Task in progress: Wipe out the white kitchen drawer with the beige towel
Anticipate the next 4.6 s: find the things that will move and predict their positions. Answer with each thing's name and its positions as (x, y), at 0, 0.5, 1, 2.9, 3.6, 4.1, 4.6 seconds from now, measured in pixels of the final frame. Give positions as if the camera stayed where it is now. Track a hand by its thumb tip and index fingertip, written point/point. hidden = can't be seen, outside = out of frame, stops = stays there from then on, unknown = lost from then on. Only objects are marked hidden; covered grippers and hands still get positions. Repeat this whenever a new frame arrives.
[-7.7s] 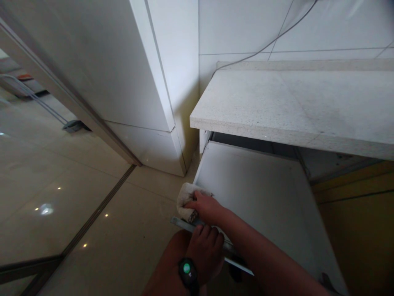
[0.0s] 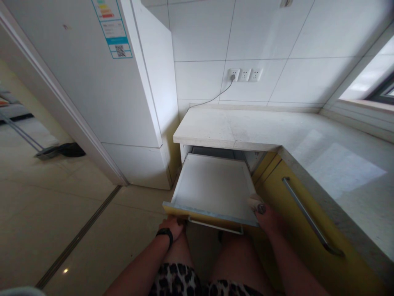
beige towel: hidden (249, 209) (204, 209) (215, 214) (260, 221) stops

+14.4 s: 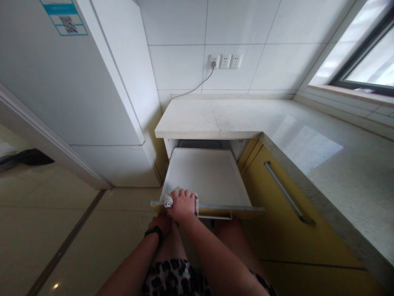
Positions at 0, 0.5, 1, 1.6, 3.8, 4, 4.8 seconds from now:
beige towel: (175, 200) (198, 205) (248, 203) (188, 201) (191, 202) (181, 201) (216, 181)
right hand: (168, 207)/(174, 195) (191, 200)/(196, 197) (238, 198)/(240, 200) (181, 200)/(186, 199) (185, 204)/(189, 203) (173, 203)/(178, 201) (216, 176)/(219, 170)

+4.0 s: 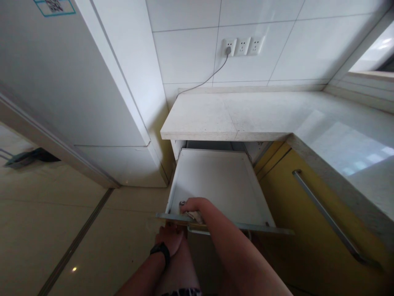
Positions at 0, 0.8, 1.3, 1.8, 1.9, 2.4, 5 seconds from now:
beige towel: (190, 212) (229, 189) (243, 179) (240, 180) (236, 177) (203, 166) (187, 162)
right hand: (182, 215)/(186, 211) (229, 183)/(232, 175) (239, 184)/(241, 174) (232, 183)/(236, 175) (229, 179)/(232, 172) (199, 170)/(199, 164) (187, 165)/(188, 156)

